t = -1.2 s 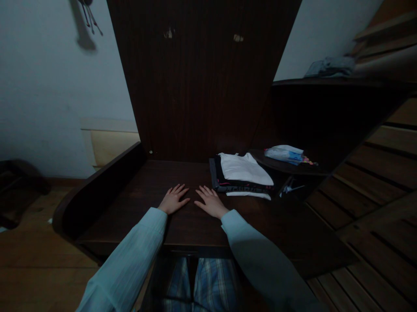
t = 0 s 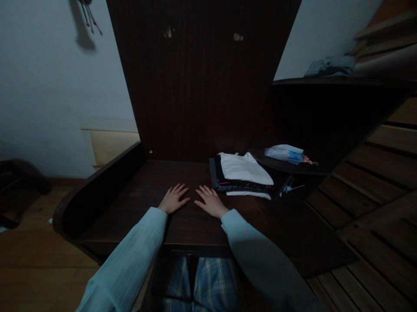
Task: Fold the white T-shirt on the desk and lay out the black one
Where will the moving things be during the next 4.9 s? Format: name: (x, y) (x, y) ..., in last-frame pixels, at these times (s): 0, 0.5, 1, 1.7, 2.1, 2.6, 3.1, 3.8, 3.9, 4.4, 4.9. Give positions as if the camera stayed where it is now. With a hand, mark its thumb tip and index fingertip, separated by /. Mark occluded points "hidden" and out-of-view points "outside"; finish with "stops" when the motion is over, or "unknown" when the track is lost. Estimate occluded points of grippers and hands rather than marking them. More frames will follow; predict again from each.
white T-shirt: (244, 169) (244, 169) (244, 168) (244, 168) (246, 168) (242, 167) (217, 183) (211, 186) (210, 187) stops
right hand: (195, 202)/(196, 190) (227, 184)/(222, 177) (225, 183)/(228, 173) (224, 182)/(228, 171) (225, 181)/(230, 169) (230, 180)/(226, 177) (203, 197)/(198, 197) (197, 200)/(196, 202) (196, 201)/(195, 204) (198, 203)/(196, 206) (194, 207)/(193, 210)

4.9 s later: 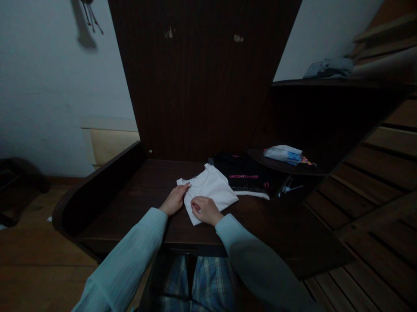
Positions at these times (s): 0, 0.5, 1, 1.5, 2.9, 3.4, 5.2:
white T-shirt: (208, 188) (211, 190) (194, 230) (189, 191) (178, 166) (181, 188) (95, 173)
left hand: (181, 197)/(191, 184) (185, 215)/(195, 212) (165, 230)/(169, 232) (168, 190)/(158, 197) (107, 119)/(114, 111) (122, 173)/(120, 175) (123, 110)/(112, 98)
right hand: (193, 207)/(192, 209) (195, 207)/(191, 203) (208, 215)/(212, 212) (218, 173)/(219, 170) (227, 106)/(228, 97) (233, 133)/(229, 127) (128, 198)/(122, 183)

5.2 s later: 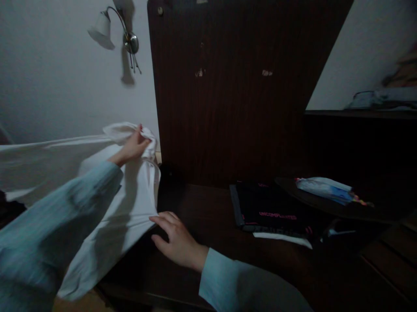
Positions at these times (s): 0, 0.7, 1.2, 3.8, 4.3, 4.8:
white T-shirt: (121, 204) (122, 221) stops
black T-shirt with pink lettering: (270, 208) (260, 202) (242, 210) (222, 231) (221, 231) (210, 230)
left hand: (153, 141)/(145, 129) (204, 210)/(206, 205) (201, 208)/(209, 211) unknown
right hand: (152, 242)/(146, 222) (263, 210)/(266, 207) (236, 226)/(235, 234) (245, 230)/(249, 231) (238, 239)/(240, 240) (260, 245)/(263, 246)

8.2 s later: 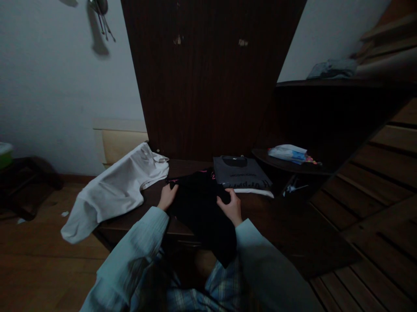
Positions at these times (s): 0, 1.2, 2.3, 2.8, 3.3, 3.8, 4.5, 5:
black T-shirt with pink lettering: (203, 206) (206, 211) (207, 200) (207, 197) (207, 197) (206, 195) (202, 196) (201, 196)
left hand: (177, 184)/(176, 188) (193, 247)/(199, 244) (195, 197)/(201, 182) (194, 189)/(191, 189) (183, 181)/(183, 182) (180, 181)/(181, 181) (173, 180)/(175, 179) (176, 182)/(178, 184)
right hand: (219, 197)/(223, 193) (256, 195)/(252, 195) (254, 194)/(253, 195) (254, 194)/(253, 194) (249, 192)/(253, 193) (244, 192)/(249, 193) (237, 194)/(243, 184) (232, 202)/(222, 197)

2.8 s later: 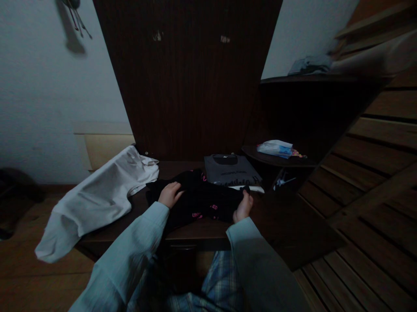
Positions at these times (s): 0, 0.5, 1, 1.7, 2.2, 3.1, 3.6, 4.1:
black T-shirt with pink lettering: (199, 198) (198, 198) (197, 197) (193, 197) (192, 198) (185, 203) (163, 143) (140, 140)
left hand: (184, 190)/(181, 192) (173, 184)/(173, 184) (170, 183)/(171, 183) (161, 183)/(164, 183) (165, 185)/(168, 187) (129, 200)/(126, 200) (74, 124)/(72, 125) outside
right hand: (244, 191)/(244, 191) (239, 190)/(244, 190) (235, 190)/(240, 190) (228, 193)/(234, 182) (223, 201)/(214, 197) (234, 199)/(240, 191) (233, 64)/(257, 48) (231, 9)/(238, 11)

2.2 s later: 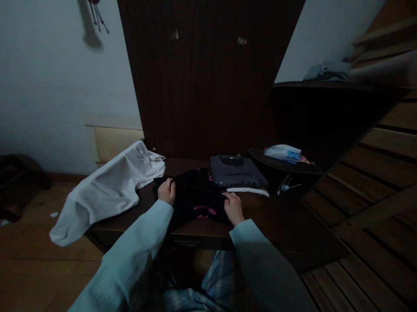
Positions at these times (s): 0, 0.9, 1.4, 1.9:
black T-shirt with pink lettering: (197, 196) (194, 201) (180, 140) (159, 136)
left hand: (172, 182)/(174, 184) (139, 193)/(136, 193) (99, 116)/(95, 117) (1, 89)/outside
right hand: (228, 201)/(219, 197) (242, 200)/(248, 192) (258, 68)/(280, 53) (263, 15)/(266, 17)

